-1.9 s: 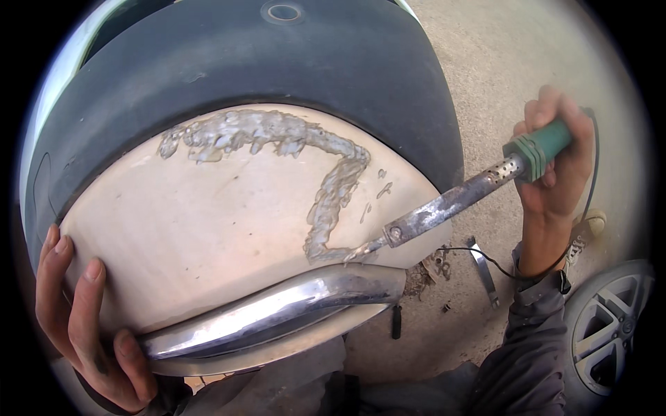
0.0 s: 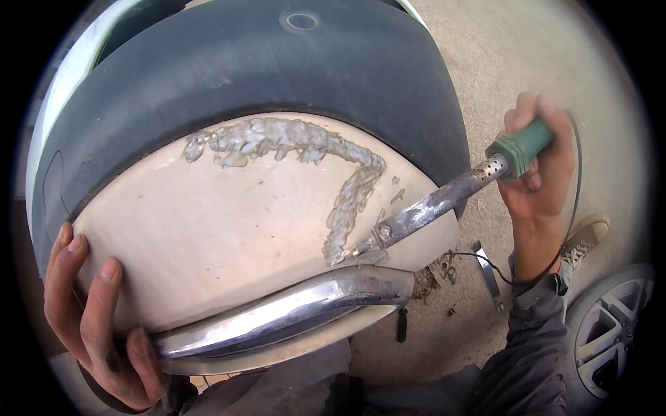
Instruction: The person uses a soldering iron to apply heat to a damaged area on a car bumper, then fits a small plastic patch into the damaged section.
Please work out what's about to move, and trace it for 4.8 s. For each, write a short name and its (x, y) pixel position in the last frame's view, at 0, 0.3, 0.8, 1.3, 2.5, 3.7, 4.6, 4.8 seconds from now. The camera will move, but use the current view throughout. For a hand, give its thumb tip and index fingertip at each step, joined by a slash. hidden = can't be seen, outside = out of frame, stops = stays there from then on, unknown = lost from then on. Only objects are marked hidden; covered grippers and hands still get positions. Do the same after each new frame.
green-handled soldering iron: (470, 183) (470, 180) (471, 180) (481, 182) (490, 184) (486, 189) (456, 168) (449, 169)
right hand: (544, 99)/(523, 125) (544, 95)/(523, 125) (546, 100)/(527, 127) (560, 103)/(536, 129) (567, 104)/(545, 130) (562, 98)/(539, 126) (525, 92)/(505, 119) (518, 93)/(498, 124)

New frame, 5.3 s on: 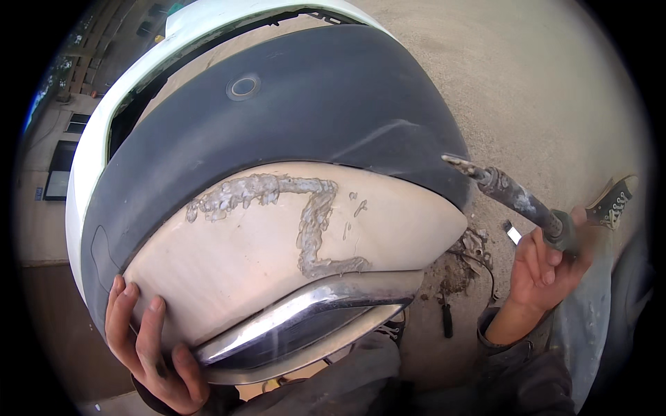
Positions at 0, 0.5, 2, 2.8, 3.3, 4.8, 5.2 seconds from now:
green-handled soldering iron: (529, 206) (459, 244) (494, 227) (504, 217) (510, 216) (476, 275) (475, 282)
left hand: (169, 346)/(149, 296) (173, 344)/(153, 296) (350, 350)/(316, 260) (210, 299)/(206, 244) (208, 293)/(187, 257) (173, 297)/(188, 291) (168, 323)/(203, 300)
right hand: (593, 227)/(574, 216) (539, 214)/(517, 229) (539, 222)/(527, 225) (546, 221)/(535, 226) (549, 226)/(537, 240) (573, 248)/(542, 256) (588, 251)/(554, 254)

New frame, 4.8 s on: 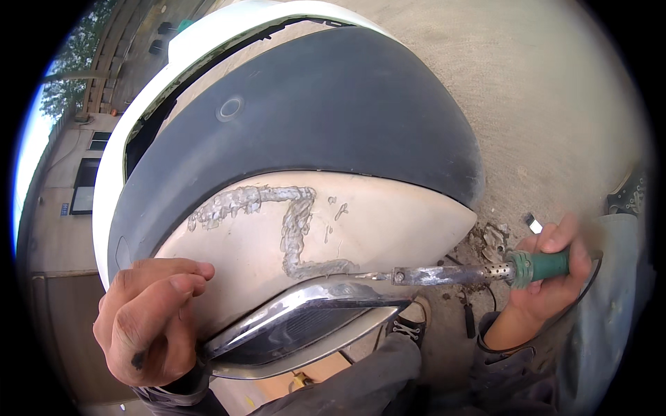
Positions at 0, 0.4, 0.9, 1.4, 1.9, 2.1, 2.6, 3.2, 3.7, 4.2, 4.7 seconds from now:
green-handled soldering iron: (481, 274) (476, 281) (466, 262) (473, 271) (485, 251) (501, 241) (526, 232) (539, 223) (537, 218) (550, 210) (478, 215)
left hand: (178, 290)/(182, 281) (166, 305)/(184, 283) (177, 300)/(181, 273) (178, 309)/(196, 271) (216, 314)/(207, 302) (264, 305)/(261, 295) (347, 331)/(310, 265) (295, 298)/(258, 191) (255, 286)/(205, 171) (282, 370)/(282, 285) (285, 340)/(298, 333)
right hand: (587, 239)/(552, 250) (601, 242)/(564, 247) (596, 222)/(554, 232) (582, 221)/(549, 233) (576, 207)/(549, 221) (580, 207)/(558, 218) (590, 217)/(573, 226) (586, 219)/(573, 226) (581, 218)/(569, 226) (584, 219)/(574, 221) (573, 222)/(543, 222)

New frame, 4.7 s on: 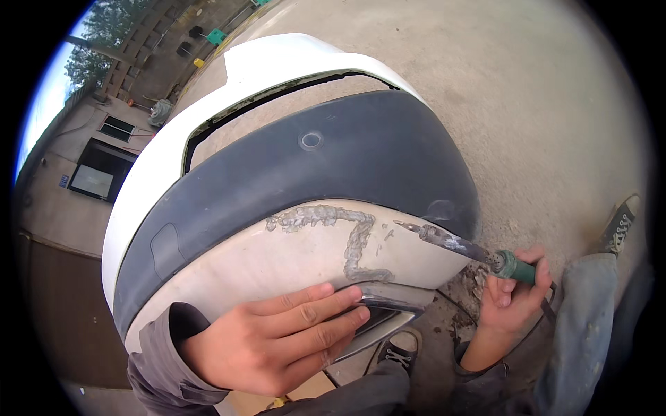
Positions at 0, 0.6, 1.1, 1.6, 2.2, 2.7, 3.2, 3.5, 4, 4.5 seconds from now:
green-handled soldering iron: (477, 253) (444, 261) (458, 240) (437, 248) (441, 238) (532, 237) (548, 263) (566, 255) (618, 274) (557, 311)
left hand: (329, 336)/(343, 329) (329, 349)/(334, 352) (332, 346)/(335, 352) (336, 348)/(335, 352) (338, 346)/(339, 350) (261, 266)/(219, 192) (231, 269)/(219, 211) (207, 260)/(196, 214) (448, 316)/(443, 317) (472, 296)/(477, 293)
right hand: (550, 259)/(527, 259) (523, 250)/(499, 259) (537, 244)/(509, 252) (525, 239)/(495, 244) (528, 236)/(497, 245) (564, 257)/(553, 251) (580, 277)/(570, 277) (591, 283)/(584, 274) (597, 267)/(605, 245) (552, 339)/(549, 325)

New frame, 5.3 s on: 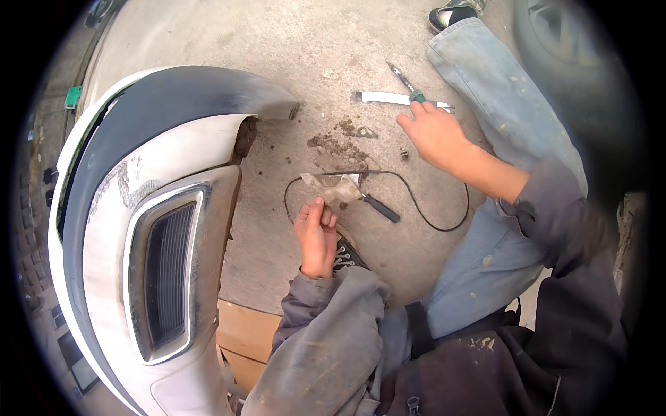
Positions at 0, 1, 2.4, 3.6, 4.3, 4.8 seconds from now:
small beige plastic patch: (333, 189) (331, 189) (311, 162) (316, 206) (276, 287) (268, 334)
left hand: (317, 201)/(319, 204) (315, 202)/(314, 203) (314, 206)/(305, 197) (317, 217)/(322, 235) (279, 295)/(273, 290) (246, 333)/(257, 333)
right hand: (419, 133)/(412, 126) (367, 190)/(366, 195) (328, 179)/(325, 183) (403, 152)/(411, 151) (381, 213)/(393, 209) (379, 219)/(392, 221)

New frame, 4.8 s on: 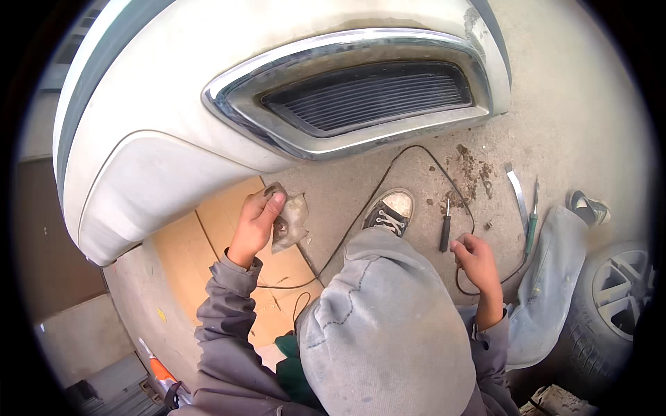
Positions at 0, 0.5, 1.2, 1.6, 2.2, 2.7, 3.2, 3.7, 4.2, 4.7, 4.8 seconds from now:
small beige plastic patch: (289, 219) (270, 220) (355, 270) (352, 291) (357, 198) (409, 186) (445, 182) (436, 173) (429, 181) (454, 168) (478, 159)
left hand: (274, 197)/(276, 207) (266, 205)/(266, 211) (360, 275)/(352, 257) (331, 302)/(332, 278) (357, 164)/(365, 169) (418, 152)/(427, 169) (426, 168)/(424, 176) (432, 180)/(425, 193) (403, 179)/(400, 180) (440, 171)/(436, 179) (462, 163)/(457, 171)
right hand: (454, 243)/(456, 253) (450, 224)/(453, 234) (443, 235)/(447, 246) (451, 230)/(454, 241) (394, 261)/(396, 262) (461, 217)/(462, 222) (463, 199)/(452, 202) (496, 156)/(489, 138) (476, 159)/(472, 124) (503, 179)/(495, 189) (495, 181)/(486, 182)

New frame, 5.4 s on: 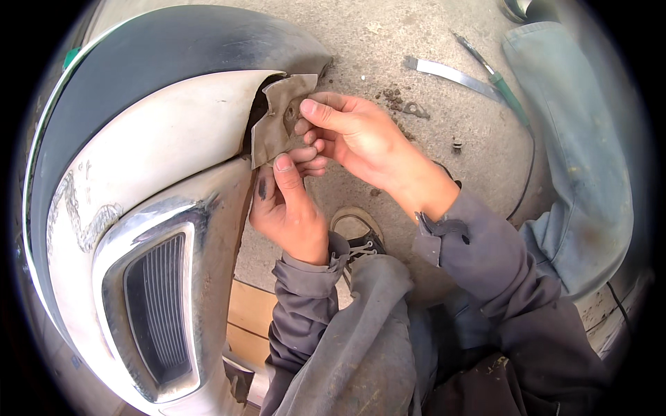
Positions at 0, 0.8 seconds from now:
left hand: (283, 158)/(305, 156) (270, 149)/(303, 163)

